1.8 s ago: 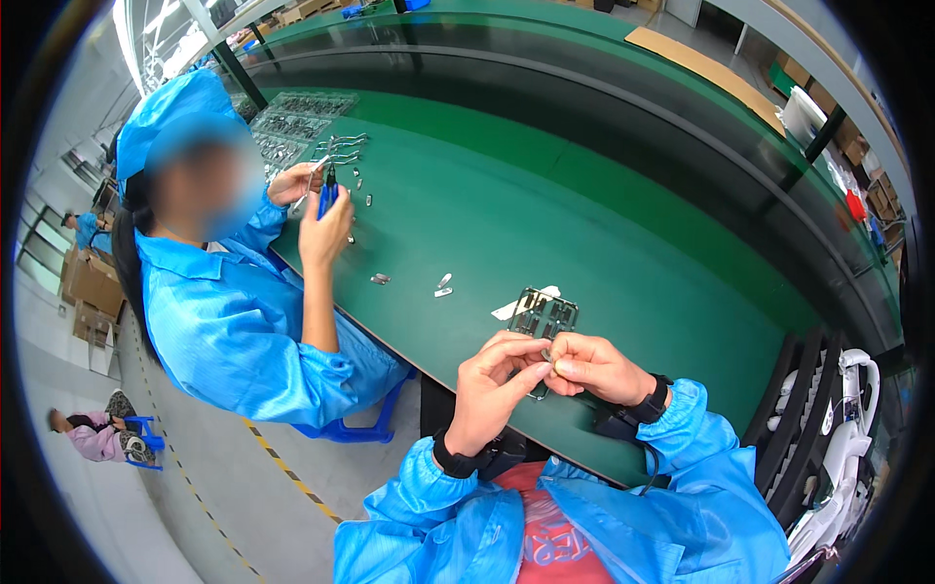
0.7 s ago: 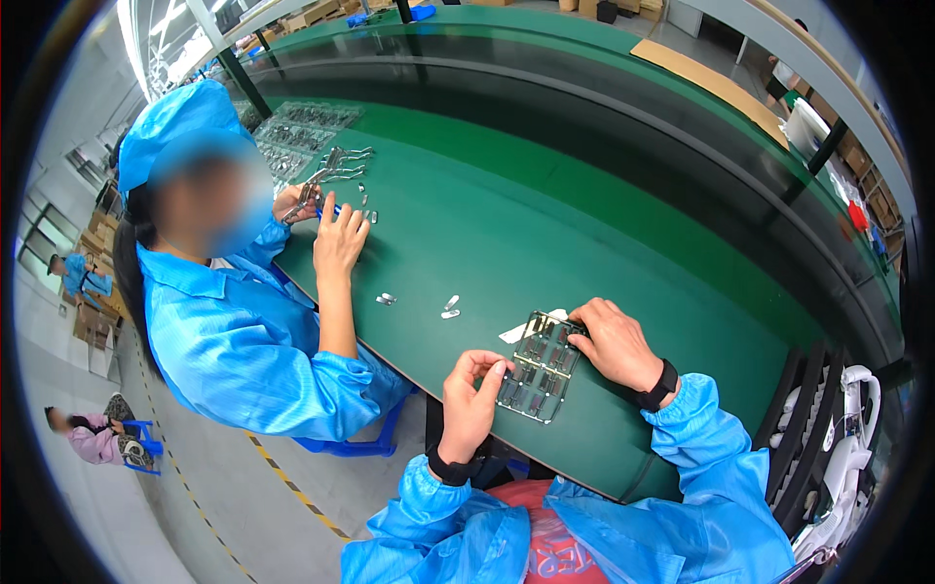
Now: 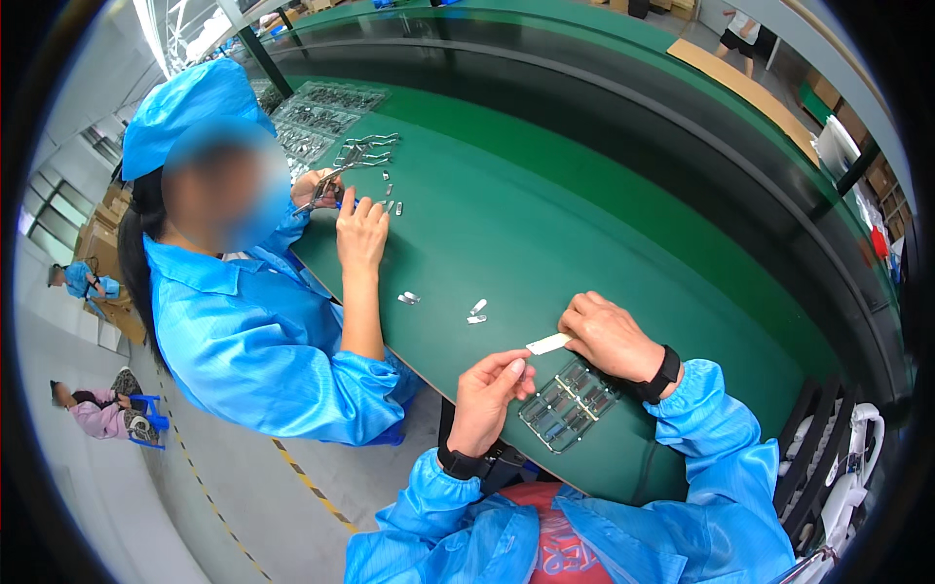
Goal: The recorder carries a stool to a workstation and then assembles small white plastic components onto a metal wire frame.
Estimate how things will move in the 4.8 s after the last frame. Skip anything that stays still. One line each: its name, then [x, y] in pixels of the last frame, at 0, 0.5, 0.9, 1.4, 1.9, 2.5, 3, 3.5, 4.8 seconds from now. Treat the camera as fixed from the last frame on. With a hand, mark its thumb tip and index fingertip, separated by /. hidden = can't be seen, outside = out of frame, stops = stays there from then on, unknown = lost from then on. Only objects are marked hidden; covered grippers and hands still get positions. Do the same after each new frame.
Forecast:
white-handled trimming blade: [557, 342] [578, 337] [587, 352] [575, 361] [576, 362] [581, 358] [585, 359] [581, 362] [608, 303]
small silvery oval piece: [520, 365] [537, 358] [554, 356] [548, 361] [552, 366] [551, 363] [544, 363] [553, 364] [487, 329]
left hand: [517, 364]/[527, 354] [530, 356]/[538, 343] [543, 355]/[552, 344] [544, 360]/[555, 347] [544, 360]/[558, 348] [547, 357]/[560, 347] [540, 361]/[552, 349] [546, 359]/[560, 348] [484, 335]/[483, 327]
right hand: [570, 341]/[571, 329] [581, 348]/[579, 338] [579, 361]/[579, 349] [572, 370]/[573, 353] [571, 373]/[577, 354] [574, 368]/[584, 351] [578, 365]/[583, 347] [574, 370]/[582, 353] [613, 302]/[614, 304]

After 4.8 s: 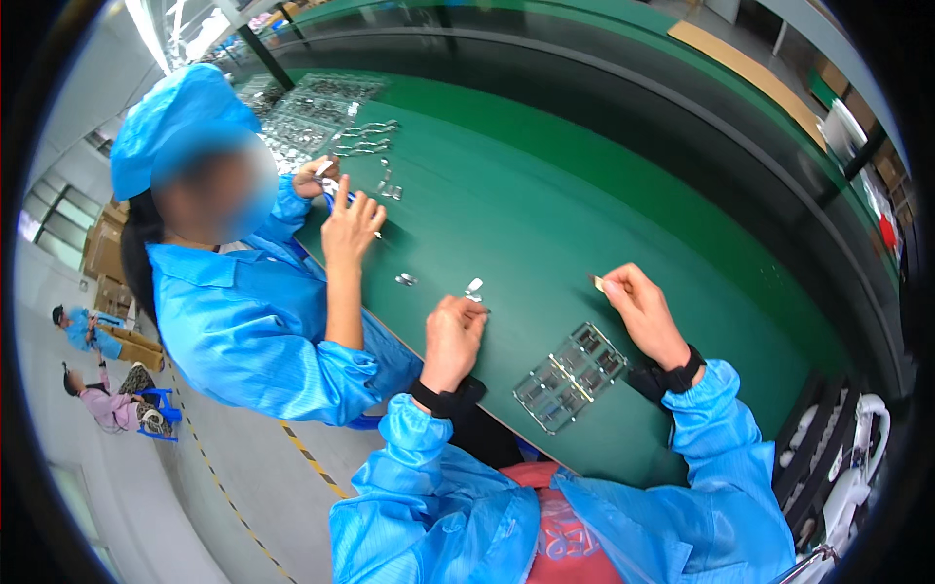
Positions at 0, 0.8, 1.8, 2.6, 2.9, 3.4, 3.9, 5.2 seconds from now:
metal wire frame with small parts: [571, 378] [584, 380] [553, 374] [553, 386] [546, 385] [534, 381] stops
white-handled trimming blade: [603, 285] [625, 326] [629, 333] stops
left hand: [481, 316]/[480, 309] [558, 366]/[546, 347] [544, 364]/[530, 344] [554, 388]/[546, 375] [550, 386]/[542, 373] [545, 377]/[537, 364] [547, 382]/[537, 369] [553, 377]/[546, 364]
right hand: [609, 284]/[611, 286] [619, 331]/[624, 315] [574, 379]/[573, 376] [567, 390]/[571, 382] [567, 394]/[570, 378] [568, 404]/[573, 385] [573, 396]/[576, 386] [578, 387]/[587, 379]

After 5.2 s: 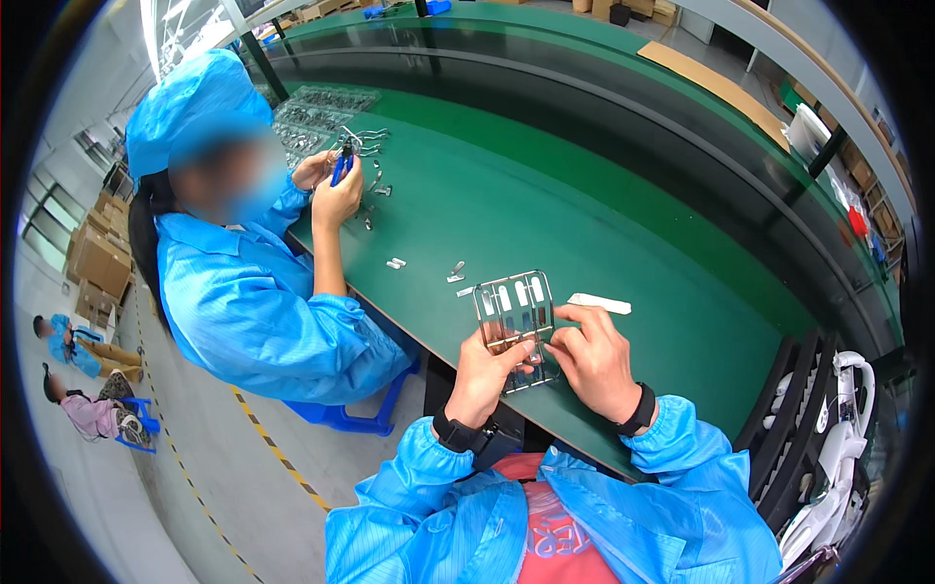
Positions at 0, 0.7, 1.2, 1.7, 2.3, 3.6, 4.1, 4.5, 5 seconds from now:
metal wire frame with small parts: [517, 331] [525, 335] [522, 334] [527, 352] [527, 336] stops
small silvery oval piece: hidden hidden hidden [558, 323] [554, 339] [550, 348] [550, 349] [547, 344] [474, 305]
left hand: [531, 341]/[524, 331] [537, 346]/[529, 336] [536, 343]/[529, 333] [531, 355]/[514, 328] [547, 348]/[548, 336] [547, 351]/[547, 344] [546, 353]/[544, 343] [542, 353]/[540, 342] [470, 307]/[463, 305]
right hand: [555, 346]/[563, 336] [548, 351]/[542, 333] [558, 348]/[539, 338] [571, 325]/[564, 313] [566, 344]/[561, 337] [558, 355]/[562, 346] [560, 357]/[563, 348] [558, 355]/[561, 345] [582, 325]/[586, 319]

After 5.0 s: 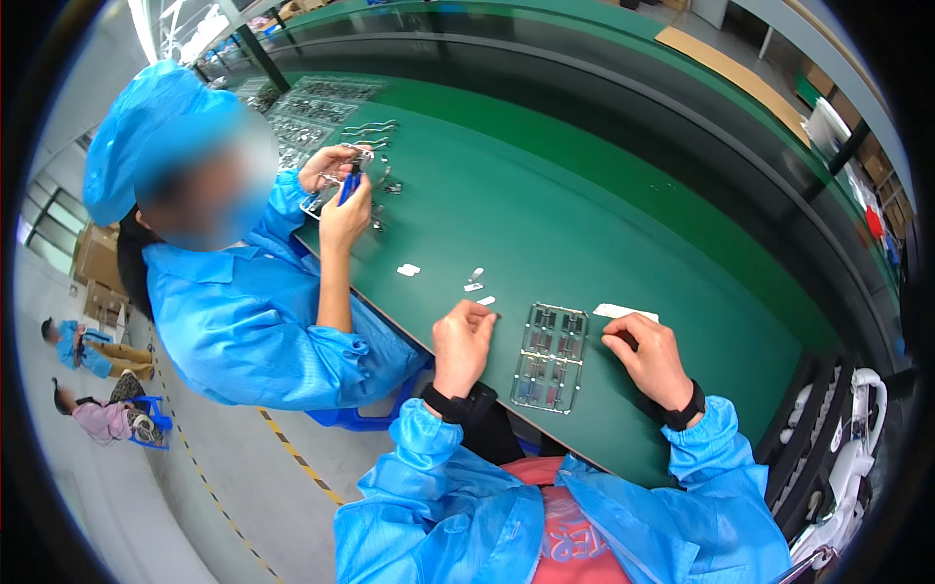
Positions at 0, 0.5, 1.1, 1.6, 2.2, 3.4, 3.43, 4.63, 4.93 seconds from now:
metal wire frame with small parts: [549, 358] [553, 357] [547, 371] [546, 374] [546, 371] [547, 366] [548, 366] [566, 345] [566, 345]
left hand: [490, 316]/[483, 313] [534, 354]/[517, 332] [546, 362]/[545, 355] [557, 370]/[553, 360] [557, 366]/[552, 359] [558, 361]/[552, 354] [557, 360]/[552, 353] [581, 369]/[594, 345] [574, 374]/[584, 361]
right hand: [610, 339]/[614, 332] [587, 346]/[591, 326] [572, 357]/[573, 357] [570, 363]/[572, 359] [573, 370]/[566, 356] [573, 349]/[571, 341] [573, 349]/[570, 341] [603, 352]/[602, 341] [600, 361]/[601, 354]

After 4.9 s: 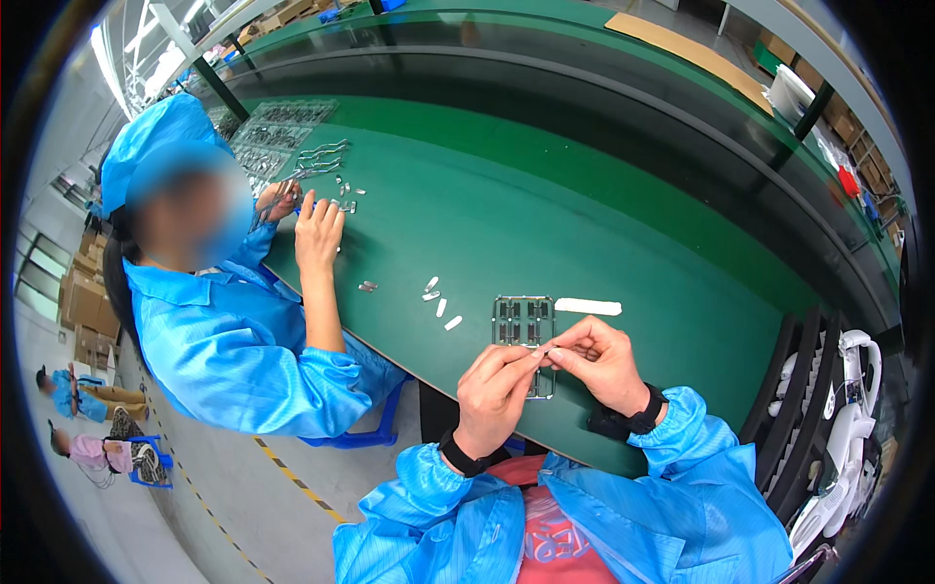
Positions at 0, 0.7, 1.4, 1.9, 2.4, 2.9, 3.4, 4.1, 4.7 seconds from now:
white-handled trimming blade: [587, 307] [579, 306] [562, 322] [560, 335] [550, 349] [604, 276] [607, 274] [584, 317] [568, 342]
small silvery oval piece: [545, 350] [513, 355] [525, 340] [528, 344] [526, 344] [510, 169] [503, 95] [536, 308] [531, 342]
left hand: [531, 366]/[538, 352] [511, 354]/[508, 344] [521, 340]/[523, 327] [525, 344]/[530, 330] [521, 345]/[527, 332] [506, 172]/[508, 169] [498, 89]/[500, 90] [535, 302]/[548, 292] [528, 338]/[540, 329]
right hand: [555, 351]/[557, 344] [579, 318]/[580, 298] [574, 318]/[561, 312] [560, 341]/[553, 325] [548, 357]/[544, 331] [608, 274]/[594, 274] [612, 273]/[593, 274] [572, 322]/[572, 299] [552, 356]/[565, 334]

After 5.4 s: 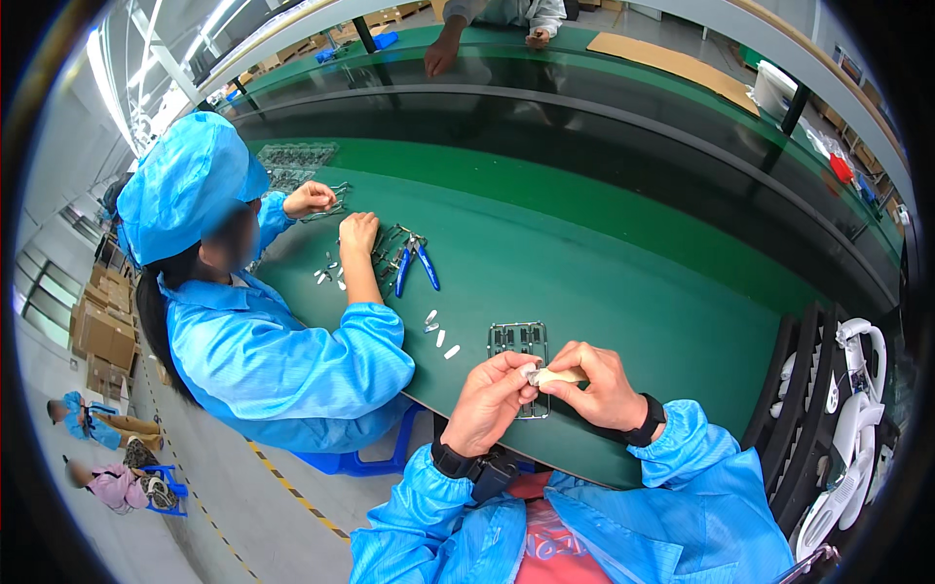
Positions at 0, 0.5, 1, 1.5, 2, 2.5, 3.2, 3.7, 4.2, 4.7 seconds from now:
metal wire frame with small parts: [517, 359] [517, 359] [517, 359] [517, 359] [517, 359] [516, 369] [521, 391] stops
white-handled trimming blade: [560, 377] [591, 334] [577, 361] [589, 332] stops
small silvery oval piece: [529, 371] [517, 369] [536, 378] [464, 361] [456, 346] hidden hidden hidden hidden hidden
left hand: [526, 366]/[538, 358] [521, 372]/[531, 367] [533, 373]/[537, 371] [465, 360]/[468, 355] [449, 345]/[444, 338] [499, 355]/[482, 349] [523, 377]/[527, 368] [524, 376]/[532, 377] stops
right hand: [547, 387]/[558, 368] [577, 339]/[590, 323] [546, 382]/[551, 357] [569, 336]/[574, 333] [588, 332]/[585, 313] [549, 352]/[551, 328] [544, 364]/[542, 349] [546, 365]/[548, 348] [549, 360]/[545, 349] [544, 369]/[545, 346]

